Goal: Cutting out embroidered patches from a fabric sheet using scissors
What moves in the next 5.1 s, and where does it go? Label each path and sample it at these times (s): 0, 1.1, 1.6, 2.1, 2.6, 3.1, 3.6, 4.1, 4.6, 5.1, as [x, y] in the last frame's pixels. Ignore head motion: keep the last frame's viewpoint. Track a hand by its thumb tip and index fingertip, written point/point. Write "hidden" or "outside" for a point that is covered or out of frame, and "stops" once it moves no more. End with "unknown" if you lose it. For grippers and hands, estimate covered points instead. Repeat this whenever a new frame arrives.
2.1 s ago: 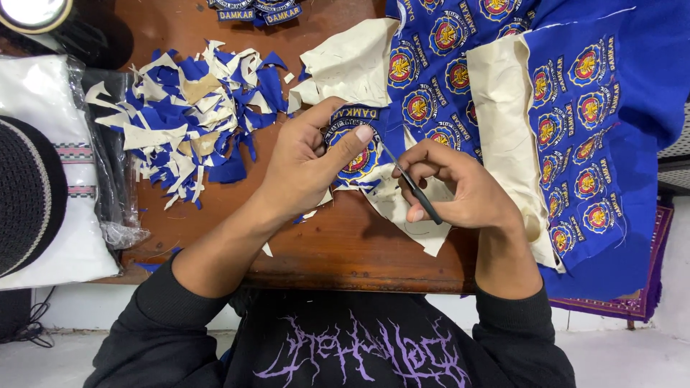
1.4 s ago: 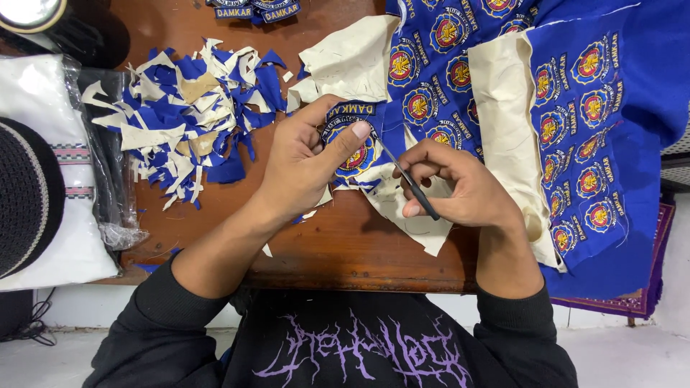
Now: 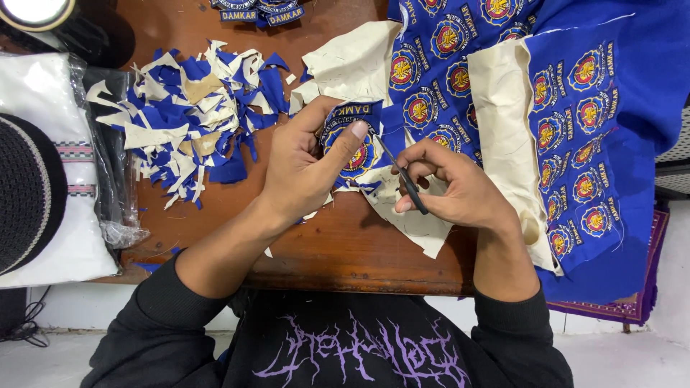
black-handled scissors: [404, 176] [430, 138] [436, 141] [429, 138] [426, 131] [417, 137] [419, 134] [412, 169] [412, 168] [449, 159]
embroidered DAMKAR patch: [349, 141] [381, 168] [387, 167] [379, 170] [374, 158] [373, 152] [372, 156] [365, 148] [363, 149] [367, 156]
left hand: [356, 124]/[362, 117] [398, 159]/[398, 168] [404, 164]/[400, 169] [393, 166]/[392, 169] [392, 157]/[391, 148] [386, 151]/[387, 143] [390, 150]/[387, 146] [380, 139]/[375, 141] [378, 141]/[376, 142] [377, 154]/[378, 150]
right hand: [398, 204]/[397, 168] [402, 148]/[427, 114] [406, 148]/[433, 115] [402, 151]/[429, 116] [402, 142]/[423, 110] [393, 152]/[412, 115] [397, 151]/[415, 115] [395, 192]/[398, 160] [401, 206]/[391, 170] [429, 179]/[429, 136]

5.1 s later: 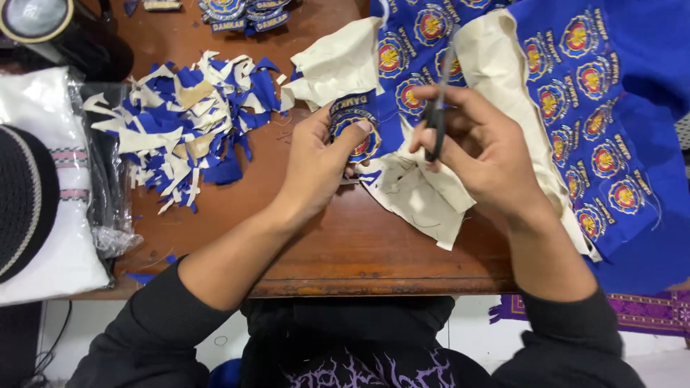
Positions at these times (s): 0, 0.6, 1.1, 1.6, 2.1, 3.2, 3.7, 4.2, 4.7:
black-handled scissors: [439, 111] [405, 145] [388, 176] stops
embroidered DAMKAR patch: [355, 129] [353, 136] [339, 141] [343, 145] [346, 147] [348, 151] stops
left hand: [365, 124]/[366, 123] [364, 129]/[361, 132] [353, 127]/[350, 136] [358, 137]/[355, 142] [361, 140]/[357, 142] [363, 142]/[361, 144] [362, 142]/[360, 143] [362, 140]/[360, 143] [366, 145]/[363, 148]
right hand: [420, 135]/[414, 93] [405, 164]/[394, 136] [392, 197]/[380, 175] [395, 200]/[388, 170] [392, 200]/[385, 172] [396, 196]/[386, 179] stops

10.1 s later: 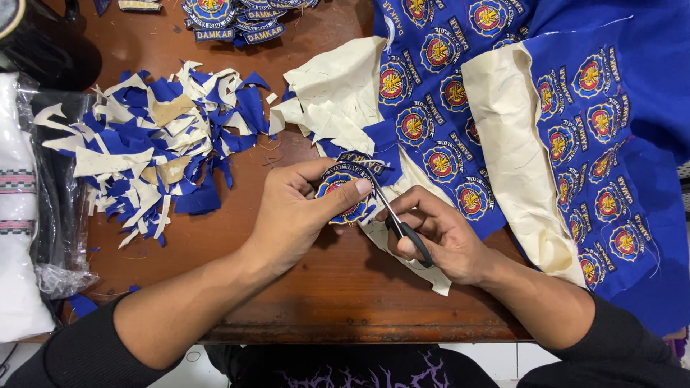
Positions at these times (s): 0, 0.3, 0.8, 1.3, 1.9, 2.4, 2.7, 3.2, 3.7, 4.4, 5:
left hand: [366, 187]/[361, 187] [366, 187]/[362, 191] [367, 190]/[363, 193] [366, 191]/[362, 191] [362, 189]/[358, 192] [366, 191]/[361, 196] [367, 191]/[363, 194] [366, 192]/[362, 195] [366, 194]/[362, 199] [351, 186]/[355, 187] [362, 187]/[361, 192]

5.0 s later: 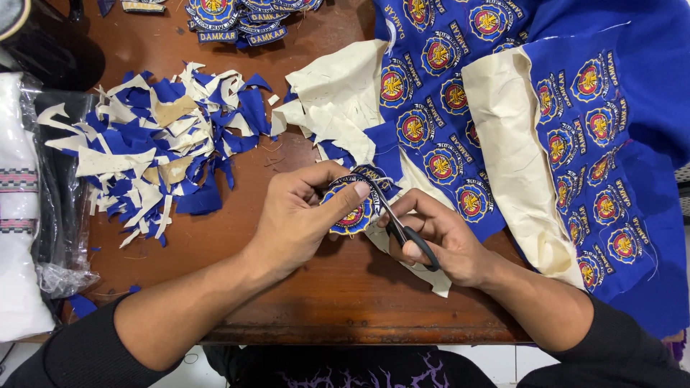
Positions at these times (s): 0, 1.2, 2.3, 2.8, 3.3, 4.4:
black-handled scissors: [397, 223] [400, 225] [403, 229] [406, 232] [409, 234] [416, 246]
embroidered DAMKAR patch: [355, 202] [362, 204] [365, 216] [367, 220] [371, 221] [380, 228]
left hand: [364, 188]/[362, 193] [364, 187]/[364, 194] [365, 197]/[367, 206] [368, 203]/[367, 213] [376, 204]/[378, 216] [375, 209]/[380, 223]

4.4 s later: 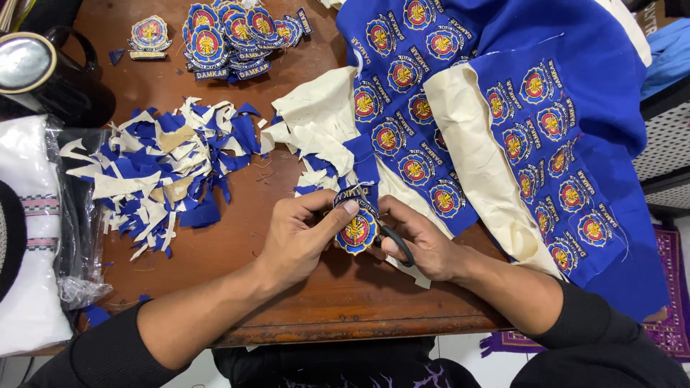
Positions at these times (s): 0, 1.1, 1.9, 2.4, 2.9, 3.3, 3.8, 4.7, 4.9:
black-handled scissors: [387, 234] [387, 240] [391, 239] [389, 247] [390, 248] [393, 249] [391, 248] [388, 239] [386, 238]
embroidered DAMKAR patch: [356, 221] [359, 228] [366, 226] [365, 233] [366, 233] [364, 232] [366, 235] [365, 221] [361, 219]
left hand: [350, 204]/[355, 217] [348, 198]/[354, 206] [348, 204]/[354, 203] [352, 209]/[353, 213] [355, 212]/[354, 215] [362, 212]/[363, 213] [355, 215]/[356, 216] [353, 199]/[349, 194] [352, 200]/[350, 197]
right hand: [385, 245]/[364, 227] [381, 255]/[363, 232] [388, 252]/[365, 223] [382, 264]/[356, 222] [382, 263]/[353, 219] [385, 265]/[353, 218] [384, 260]/[362, 225] [375, 246]/[357, 214] [375, 242]/[362, 211]

